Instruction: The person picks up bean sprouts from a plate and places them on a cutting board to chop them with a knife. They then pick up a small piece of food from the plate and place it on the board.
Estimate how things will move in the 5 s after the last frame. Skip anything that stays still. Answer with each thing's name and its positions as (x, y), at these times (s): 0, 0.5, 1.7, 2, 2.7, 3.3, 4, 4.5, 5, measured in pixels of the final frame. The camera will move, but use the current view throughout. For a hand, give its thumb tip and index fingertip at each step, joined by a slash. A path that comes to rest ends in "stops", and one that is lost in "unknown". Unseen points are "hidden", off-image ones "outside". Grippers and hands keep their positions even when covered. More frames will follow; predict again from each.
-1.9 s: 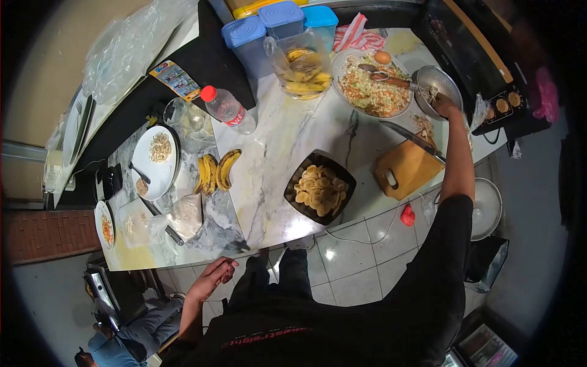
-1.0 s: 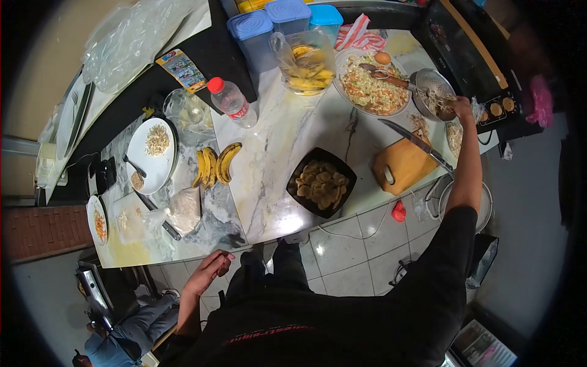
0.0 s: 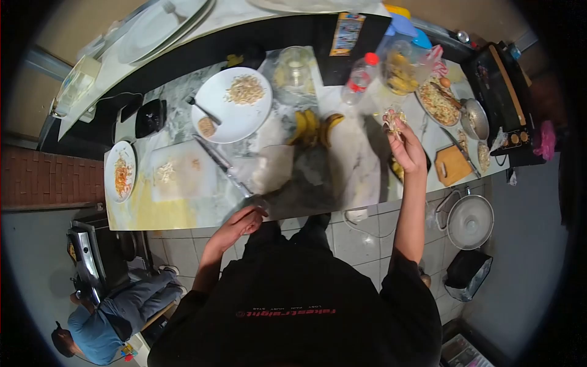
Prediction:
large kitchen knife: (225, 169) (225, 169) (225, 169) (225, 169) (225, 169) (225, 169) (225, 169) (218, 157) (217, 170)
handful of shredded vegetables: (393, 120) (264, 154) (440, 159) (481, 133) hidden hidden hidden hidden hidden
left hand: (257, 214)/(266, 215) (204, 181)/(216, 172) (291, 194)/(300, 193) (321, 199)/(327, 197) (335, 201)/(338, 200) (294, 214)/(301, 215) (166, 210)/(170, 213) (161, 212)/(164, 211) (161, 176)/(158, 171)
right hand: (400, 121)/(389, 113) (267, 152)/(262, 143) (444, 164)/(440, 155) (484, 126)/(481, 124) (486, 122)/(487, 126) (390, 159)/(389, 156) (218, 194)/(212, 182) (234, 186)/(228, 172) (230, 204)/(222, 180)

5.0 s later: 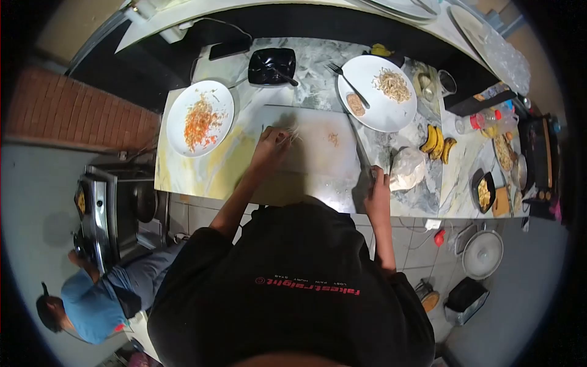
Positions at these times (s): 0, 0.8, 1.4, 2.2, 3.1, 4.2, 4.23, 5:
large kitchen knife: (362, 154) (385, 174) (384, 170) (379, 172) (354, 163) (331, 162) stops
pinch of bean sprouts: hidden (374, 77) (376, 79) (368, 85) (313, 116) (310, 133) (310, 133) (312, 127)
left hand: (289, 139)/(287, 132) (371, 80)/(371, 74) (369, 80)/(369, 77) (368, 87)/(365, 81) (308, 122)/(311, 118) (309, 136)/(311, 132) stops
right hand: (374, 193)/(374, 167) (375, 208)/(386, 200) (373, 206)/(384, 199) (370, 205)/(380, 198) (351, 202)/(361, 191) (344, 202)/(344, 180) (344, 202)/(343, 180) (347, 199)/(344, 174)

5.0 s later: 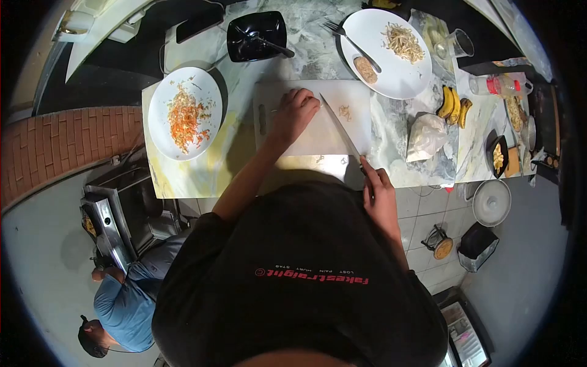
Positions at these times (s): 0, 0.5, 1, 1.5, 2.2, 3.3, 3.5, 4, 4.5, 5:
large kitchen knife: (348, 139) (347, 139) (347, 140) (343, 137) (348, 148) (407, 143) (414, 137) (411, 127) (416, 129) (381, 126)
pinch of bean sprouts: hidden hidden hidden hidden hidden hidden hidden (391, 36) (384, 44) (330, 106)
left hand: (318, 109)/(317, 105) (319, 109)/(319, 105) (316, 109)/(319, 105) (319, 109)/(318, 105) (306, 113)/(310, 107) (381, 47)/(388, 42) (382, 38)/(390, 38) (387, 44)/(385, 41) (379, 47)/(379, 43) (334, 110)/(332, 106)
right hand: (369, 184)/(364, 158) (370, 188)/(365, 160) (367, 189)/(363, 161) (363, 189)/(359, 157) (367, 190)/(366, 166) (398, 184)/(407, 169) (403, 180)/(414, 167) (406, 168)/(413, 156) (409, 170)/(416, 159) (388, 172)/(394, 153)

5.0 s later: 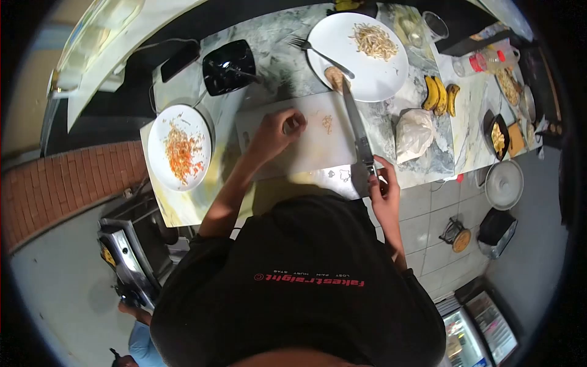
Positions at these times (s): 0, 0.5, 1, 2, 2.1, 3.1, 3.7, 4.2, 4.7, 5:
large kitchen knife: (360, 133) (334, 152) (330, 166) (326, 164) (326, 164) (322, 160) (329, 158) (339, 156) (345, 160) (346, 160)
pinch of bean sprouts: (303, 124) (297, 132) (303, 131) (304, 130) (304, 130) (299, 132) (298, 135) hidden hidden hidden
left hand: (306, 128)/(304, 124) (296, 135)/(298, 131) (303, 135)/(303, 128) (303, 136)/(302, 132) (303, 136)/(301, 132) (299, 139)/(297, 135) (296, 139)/(294, 136) (301, 140)/(296, 134) (324, 119)/(312, 107) (323, 122)/(310, 110)
right hand: (373, 179)/(377, 158) (358, 190)/(353, 171) (351, 205)/(347, 185) (350, 208)/(344, 185) (350, 207)/(344, 184) (350, 204)/(343, 181) (353, 205)/(348, 179) (357, 200)/(355, 177) (363, 203)/(362, 182) (364, 204)/(363, 183)

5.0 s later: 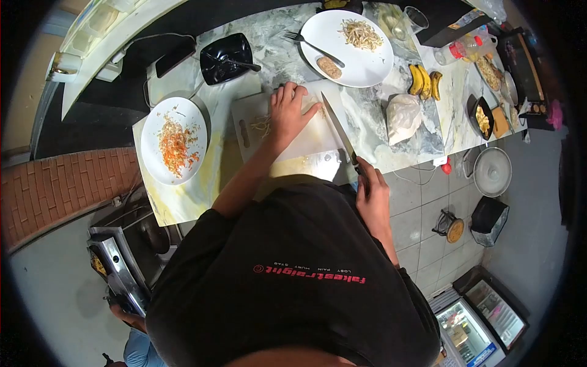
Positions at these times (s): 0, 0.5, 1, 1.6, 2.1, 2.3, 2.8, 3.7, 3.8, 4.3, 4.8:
large kitchen knife: (344, 137) (343, 138) (340, 136) (344, 135) (354, 134) (357, 134) (364, 135) (365, 127) stops
pinch of bean sprouts: hidden hidden hidden hidden hidden hidden hidden (344, 27) (344, 28) (346, 33) (325, 90)
left hand: (318, 106)/(306, 95) (314, 103)/(303, 92) (317, 107)/(307, 94) (313, 107)/(305, 96) (324, 71)/(317, 67) (335, 41)/(331, 38) (339, 30)/(337, 28) (338, 34)/(337, 31) (339, 34)/(339, 30) (342, 33)/(344, 31) (326, 92)/(327, 89)
right hand: (364, 179)/(362, 158) (363, 179)/(361, 158) (361, 179)/(359, 158) (363, 178)/(361, 156) (370, 177)/(369, 158) (371, 176)/(371, 158) (372, 178)/(374, 162) (377, 168)/(378, 153) stops

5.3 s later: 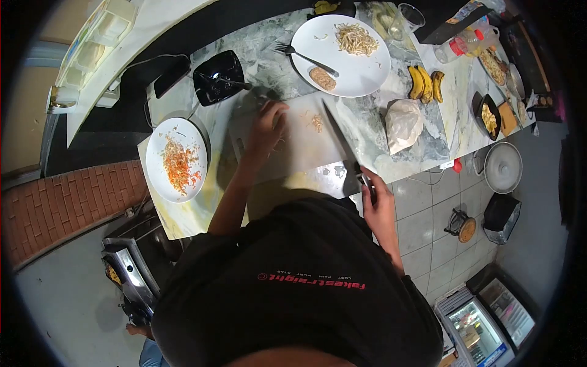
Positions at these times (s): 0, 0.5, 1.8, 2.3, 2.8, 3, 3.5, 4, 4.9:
large kitchen knife: (347, 149) (325, 152) (361, 139) (345, 140) (333, 150) (328, 149) (324, 148) (320, 150) (317, 149)
pinch of bean sprouts: hidden hidden (332, 21) (289, 86) (285, 125) (278, 137) (294, 126) stops
left hand: (288, 116)/(288, 110) (275, 132)/(275, 128) (327, 37)/(332, 22) (292, 91)/(289, 77) (282, 123)/(284, 119) (274, 136)/(273, 130) (296, 130)/(291, 125) (296, 136)/(293, 128) (296, 137)/(293, 129)
right hand: (367, 188)/(365, 170) (346, 185)/(341, 168) (374, 180)/(374, 164) (365, 181)/(363, 164) (356, 189)/(354, 173) (353, 188)/(350, 172) (351, 189)/(343, 166) (349, 190)/(339, 166) (345, 190)/(334, 165)

